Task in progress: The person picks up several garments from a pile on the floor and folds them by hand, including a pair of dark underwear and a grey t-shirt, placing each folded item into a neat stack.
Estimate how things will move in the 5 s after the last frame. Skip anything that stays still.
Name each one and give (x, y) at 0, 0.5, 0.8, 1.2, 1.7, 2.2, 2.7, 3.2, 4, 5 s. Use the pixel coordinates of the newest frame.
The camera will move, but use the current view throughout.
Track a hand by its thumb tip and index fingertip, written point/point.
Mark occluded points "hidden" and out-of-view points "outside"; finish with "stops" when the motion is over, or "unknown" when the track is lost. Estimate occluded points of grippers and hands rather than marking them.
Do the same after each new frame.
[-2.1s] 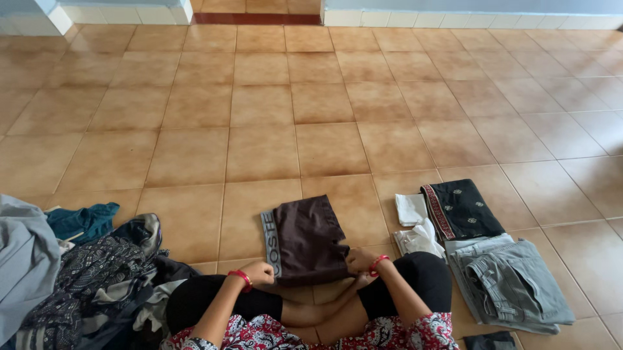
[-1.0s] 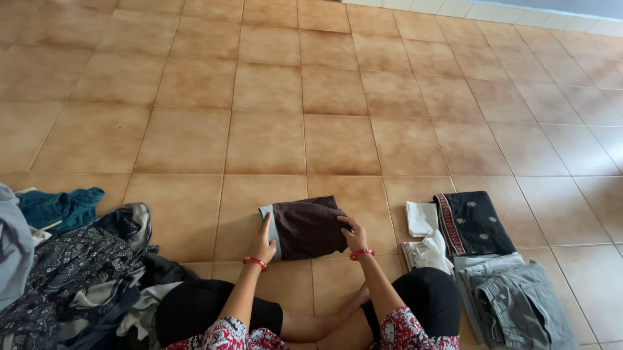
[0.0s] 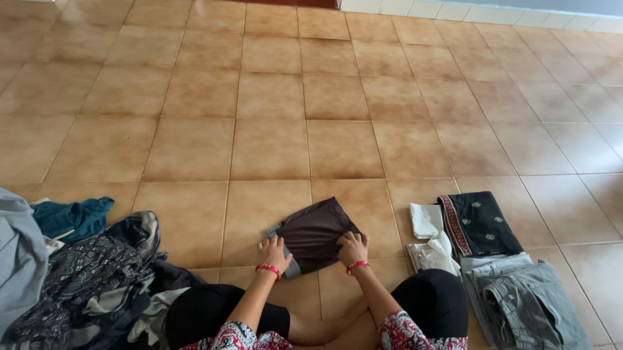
dark brown underwear with grey waistband: (311, 237) (319, 255) (318, 254) (319, 255) (315, 256) (319, 247) (315, 252) (316, 267) stops
left hand: (291, 254)/(282, 236) (287, 258)/(280, 251) (285, 263)/(279, 254) (286, 267)/(278, 260) (285, 267)/(280, 263) (285, 275)/(281, 275) (286, 276)/(293, 274) (297, 291)/(293, 282) (301, 282)/(302, 254) (302, 277)/(301, 261)
right hand: (342, 247)/(336, 243) (329, 223)/(325, 219) (330, 217)/(325, 211) (330, 225)/(325, 219) (324, 224)/(318, 207) (313, 253)/(315, 233) (338, 296)/(324, 283) (331, 288)/(329, 287) (332, 259)/(336, 252) (334, 263)/(335, 258)

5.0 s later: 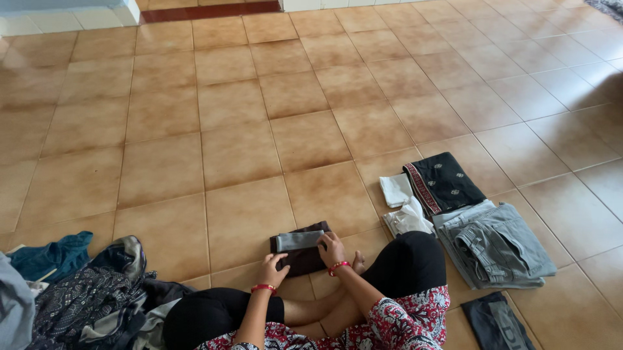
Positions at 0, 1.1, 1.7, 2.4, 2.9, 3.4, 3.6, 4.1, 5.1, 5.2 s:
dark brown underwear with grey waistband: (301, 250) (301, 250) (299, 251) (301, 249) (304, 248) (301, 255) (325, 241) (478, 247) (530, 342) (529, 342)
left hand: (291, 264)/(287, 249) (286, 244)/(282, 246) (278, 251)/(272, 237) (295, 255)/(283, 236) (291, 254)/(288, 255) (271, 245)/(276, 242) (272, 245)/(278, 247) (298, 263)/(294, 267) (313, 286)/(301, 287) (314, 286)/(302, 287)
right hand: (318, 244)/(318, 240) (320, 231)/(321, 224) (317, 245)/(315, 241) (302, 261)/(307, 234) (299, 282)/(296, 250) (309, 249)/(300, 251) (340, 236)/(324, 233) (501, 257)/(485, 238) (484, 319)/(506, 309) (482, 318)/(506, 309)

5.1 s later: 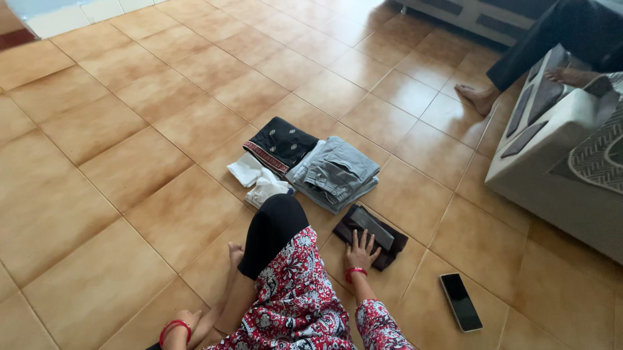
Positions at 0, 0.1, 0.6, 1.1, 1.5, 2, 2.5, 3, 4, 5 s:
dark brown underwear with grey waistband: (372, 236) (370, 238) (300, 254) stops
light grey boxer briefs: outside outside outside outside outside outside outside outside (163, 268) (151, 300)
left hand: (208, 303)/(198, 312) (209, 302)/(199, 311) (204, 306)/(196, 312) (194, 326)/(190, 329) (167, 316)/(168, 321) outside outside (26, 268)/(42, 263) (139, 324)/(131, 311) (109, 322)/(100, 318)
right hand: (346, 238)/(356, 222) (345, 238)/(356, 222) (324, 222)/(341, 214) (151, 285)/(149, 272) (161, 316)/(146, 300) (161, 316)/(150, 297) (163, 319)/(155, 302) (163, 312)/(159, 290) (189, 266)/(200, 257) (195, 239)/(195, 232)

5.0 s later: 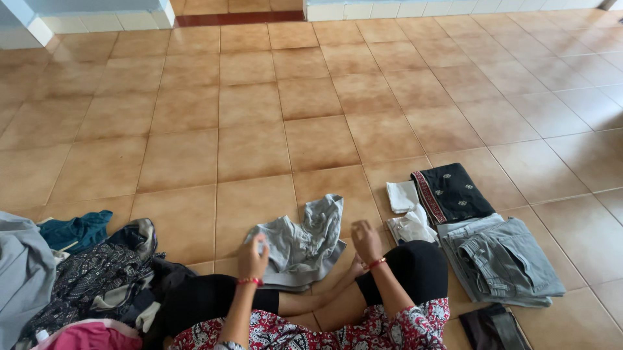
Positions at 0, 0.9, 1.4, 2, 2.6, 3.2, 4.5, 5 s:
light grey boxer briefs: (297, 248) (300, 236) (306, 246) (311, 253) (316, 256) (325, 257) (290, 256) (280, 244)
left hand: (267, 244)/(263, 236) (309, 255)/(305, 260) (311, 242)/(316, 248) (263, 245)/(260, 243) (302, 250)/(300, 249) (307, 263)/(307, 268) (276, 242)/(296, 235) (269, 236)/(289, 224)
right hand: (354, 225)/(356, 220) (322, 264)/(326, 246) (326, 242)/(322, 241) (360, 227)/(365, 224) (334, 241)/(331, 230) (364, 228)/(372, 217) (333, 232)/(327, 233) (341, 227)/(334, 228)

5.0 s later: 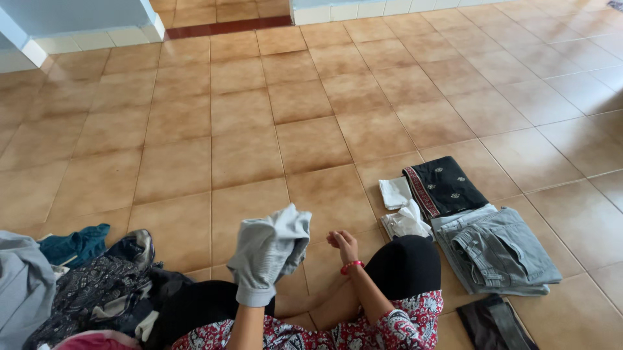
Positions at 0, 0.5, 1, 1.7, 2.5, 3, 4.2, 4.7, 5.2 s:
light grey boxer briefs: (270, 251) (278, 260) (295, 229) (278, 244) (271, 243) (286, 242) (291, 204) (295, 194) (290, 226)
left hand: (258, 244)/(278, 231) (274, 243)/(292, 236) (249, 235)/(268, 227) (300, 259)/(303, 263) (289, 261)/(297, 255) (280, 260)/(281, 251) (260, 215)/(251, 199) (311, 241)/(304, 229) (254, 257)/(242, 246)
right hand: (334, 230)/(327, 232) (324, 224)/(315, 226) (335, 177)/(329, 170) (316, 271)/(321, 260) (308, 262)/(307, 264) (340, 231)/(331, 228) (341, 184)/(337, 169) (364, 181)/(362, 174) (344, 235)/(344, 231)

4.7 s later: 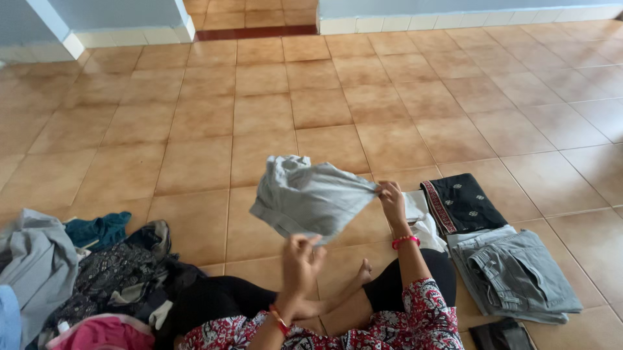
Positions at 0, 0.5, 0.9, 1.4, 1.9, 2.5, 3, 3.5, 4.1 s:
light grey boxer briefs: (310, 199) (300, 231) (301, 230) (303, 231) (308, 232) (318, 236) (319, 229) (320, 189) (300, 221)
left hand: (325, 248)/(319, 235) (262, 259)/(252, 247) (268, 267)/(261, 237) (271, 263)/(272, 242) (253, 240)/(245, 235) (250, 229)/(252, 226) (246, 240)/(246, 237) (259, 188)/(263, 182) (257, 249)/(256, 243)
right hand: (380, 192)/(378, 185) (354, 245)/(355, 241) (350, 257)/(349, 248) (356, 247)/(351, 237) (373, 227)/(371, 219) (385, 219)/(379, 212) (393, 223)/(387, 212) (397, 183)/(389, 170) (345, 274)/(341, 265)

